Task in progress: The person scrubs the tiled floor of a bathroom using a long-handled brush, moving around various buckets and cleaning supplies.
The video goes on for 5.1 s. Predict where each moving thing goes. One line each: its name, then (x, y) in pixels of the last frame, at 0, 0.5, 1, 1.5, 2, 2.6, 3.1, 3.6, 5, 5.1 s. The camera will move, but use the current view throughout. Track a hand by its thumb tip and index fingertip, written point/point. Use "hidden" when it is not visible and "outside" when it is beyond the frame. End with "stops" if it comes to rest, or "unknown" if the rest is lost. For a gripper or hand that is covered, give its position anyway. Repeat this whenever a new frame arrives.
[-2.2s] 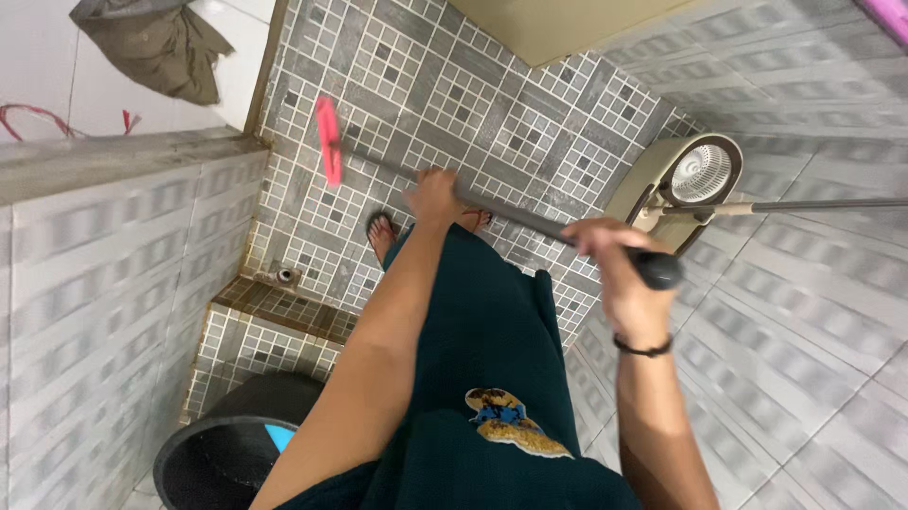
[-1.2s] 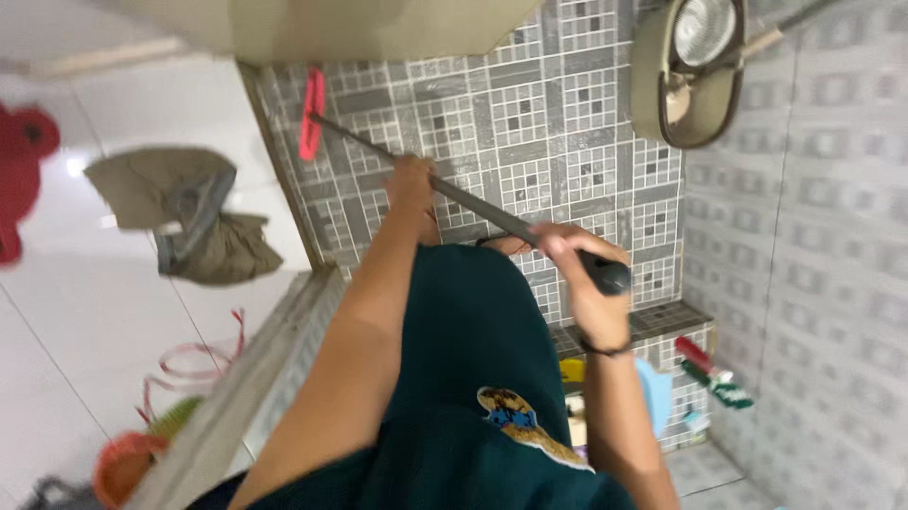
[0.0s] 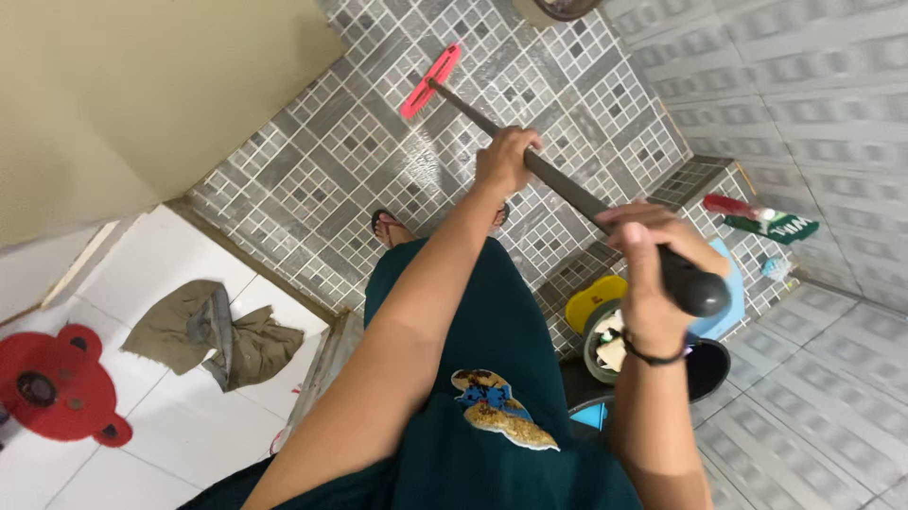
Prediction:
long-handled pink floor brush: (553, 178) (594, 170) (676, 231) (559, 113) (582, 168) (519, 359) (486, 411) (510, 310) (510, 236) (512, 236)
left hand: (528, 167)/(533, 151) (544, 159)/(553, 156) (617, 222)/(627, 219) (530, 121)/(537, 109) (547, 163)/(556, 161) (490, 328)/(507, 319) (466, 370)/(476, 366) (496, 302)/(512, 298) (473, 249)/(476, 254) (470, 253)/(474, 258)
right hand: (626, 231)/(617, 242) (710, 222)/(700, 242) (829, 320)/(806, 325) (642, 183)/(623, 185) (650, 242)/(625, 252) (543, 475)/(531, 477) outside (499, 375)/(482, 372) (400, 395)/(398, 344) (414, 365)/(416, 322)

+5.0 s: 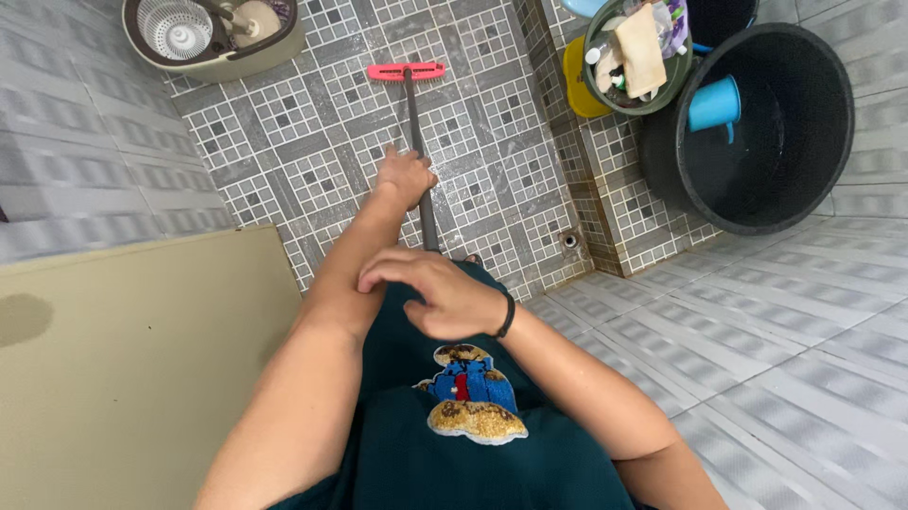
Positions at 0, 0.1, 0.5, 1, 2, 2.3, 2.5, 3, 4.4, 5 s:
long-handled pink floor brush: (418, 149) (420, 147) (444, 179) (400, 120) (449, 206) (424, 202) (315, 168) (454, 176) (519, 85) (508, 232)
left hand: (416, 188)/(426, 187) (419, 192)/(429, 190) (460, 232)/(469, 212) (416, 197)/(430, 172) (494, 245)/(497, 239) (471, 231)/(476, 223) (364, 201)/(370, 189) (509, 218)/(509, 212) (537, 144)/(533, 148) (510, 300)/(515, 299)
right hand: (419, 306)/(365, 287) (419, 283)/(381, 265) (505, 319)/(503, 270) (445, 244)/(446, 219) (573, 323)/(542, 274) (547, 283)/(524, 246) (428, 240)/(403, 213) (580, 247)/(576, 210) (610, 192)/(607, 183) (560, 392)/(572, 367)

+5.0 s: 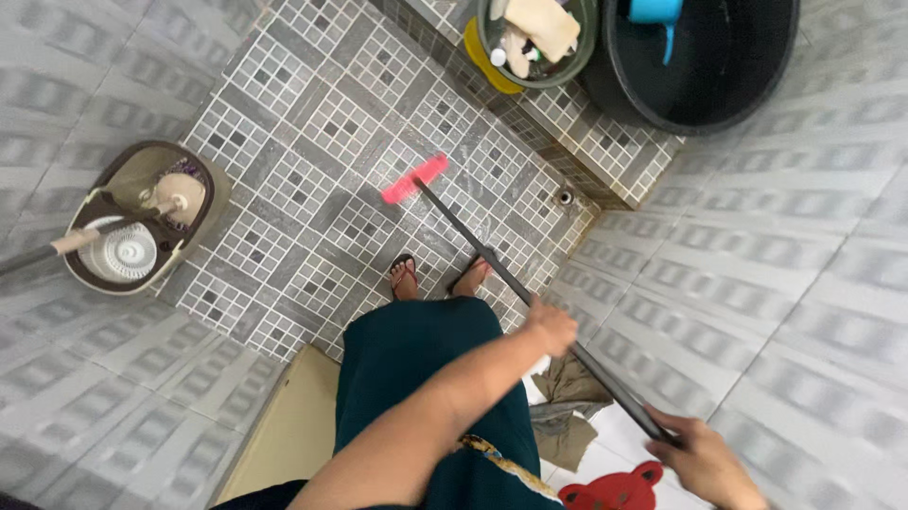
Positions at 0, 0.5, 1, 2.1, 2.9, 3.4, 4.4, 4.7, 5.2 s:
long-handled pink floor brush: (521, 292) (402, 241) (530, 446) (468, 424) (556, 438) (527, 423) (591, 356) (703, 451) (673, 347)
left hand: (556, 346)/(559, 338) (431, 284)/(426, 272) (544, 474)/(549, 464) (480, 449)/(479, 433) (545, 462)/(553, 457) (533, 456)/(535, 443) (579, 409)/(581, 396) (688, 439)/(660, 426) (661, 308)/(646, 317)
right hand: (651, 445)/(647, 406) (465, 381)/(464, 358) outside outside outside outside (628, 492)/(635, 484) outside (705, 381)/(707, 404)

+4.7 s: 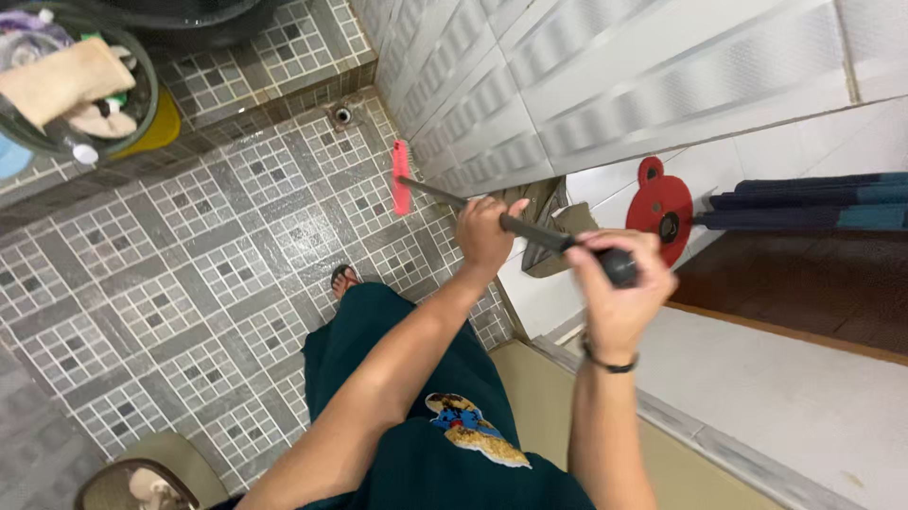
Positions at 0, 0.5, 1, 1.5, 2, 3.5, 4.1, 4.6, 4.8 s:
long-handled pink floor brush: (511, 224) (399, 193) (452, 221) (460, 164) (486, 108) (420, 2) (405, 52) (479, 104) (470, 145)
left hand: (526, 206)/(505, 222) (397, 152)/(404, 169) (467, 205)/(461, 221) (466, 151)/(464, 162) (482, 114)/(476, 130) (430, 37)/(431, 52) (410, 84)/(408, 102) (470, 122)/(464, 136) (458, 161)/(444, 168)
right hand: (569, 249)/(589, 245) (372, 235)/(396, 247) (451, 254)/(473, 272) (482, 190)/(503, 203) (545, 85)/(569, 95) outside outside (547, 22)/(562, 52) (578, 106)/(588, 126)

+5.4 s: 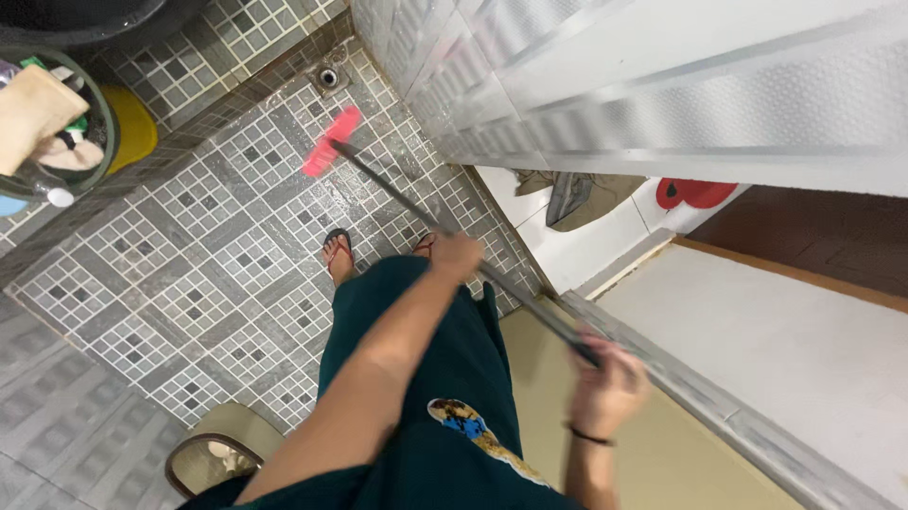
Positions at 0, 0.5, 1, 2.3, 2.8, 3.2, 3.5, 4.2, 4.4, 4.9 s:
long-handled pink floor brush: (454, 242) (451, 278) (383, 258) (219, 284) (234, 263) (237, 265) (308, 233) (249, 242) (295, 221) (207, 277)
left hand: (468, 265)/(471, 262) (442, 278)/(444, 263) (393, 256)/(389, 244) (252, 199)/(263, 208) (274, 188)/(281, 192) (275, 191)/(279, 191) (333, 157)/(338, 160) (290, 181)/(290, 177) (347, 159)/(347, 163) (251, 233)/(246, 240)
right hand: (609, 350)/(608, 354) (573, 377)/(565, 383) (478, 358)/(472, 365) (180, 499)/(223, 497) (214, 473)/(264, 479) (201, 473)/(258, 470) (315, 450)/(365, 470) (240, 423)/(277, 436) (291, 449)/(328, 478) (228, 412)/(267, 415)

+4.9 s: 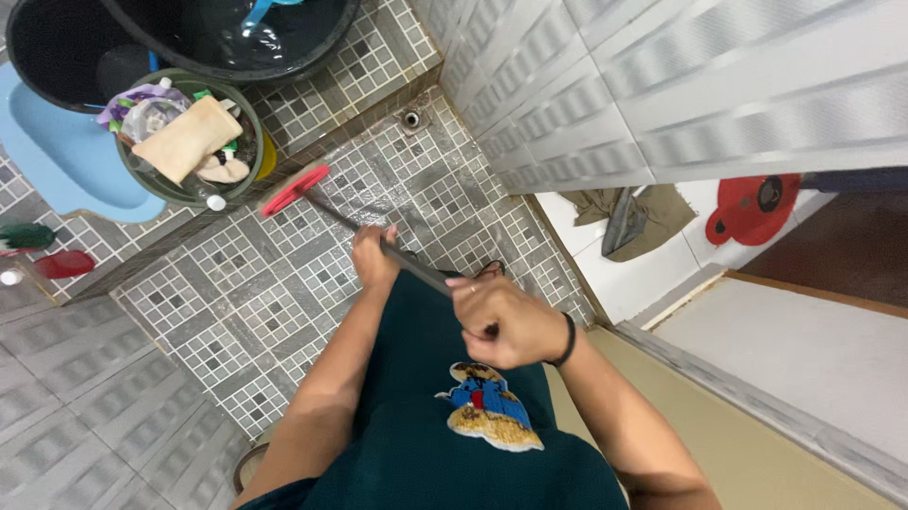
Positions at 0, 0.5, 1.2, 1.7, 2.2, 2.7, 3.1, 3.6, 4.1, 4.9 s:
long-handled pink floor brush: (392, 252) (435, 199) (419, 254) (566, 222) (422, 257) (528, 234) (470, 256) (571, 339) (543, 302) (644, 347)
left hand: (392, 231)/(385, 238) (455, 183)/(445, 191) (423, 265)/(422, 253) (546, 224)/(552, 217) (417, 257)/(416, 256) (512, 240)/(511, 233) (455, 254)/(462, 250) (556, 344)/(558, 342) (526, 299)/(527, 289) (609, 335)/(607, 332)
right hand: (466, 335)/(503, 335) (457, 308)/(484, 310) (545, 298)/(549, 320) (762, 260)/(733, 282) (557, 253)/(544, 269) (691, 241)/(686, 274) (607, 297)/(602, 319) (727, 498)/(713, 500) (670, 422)/(664, 431) (778, 462)/(767, 445)

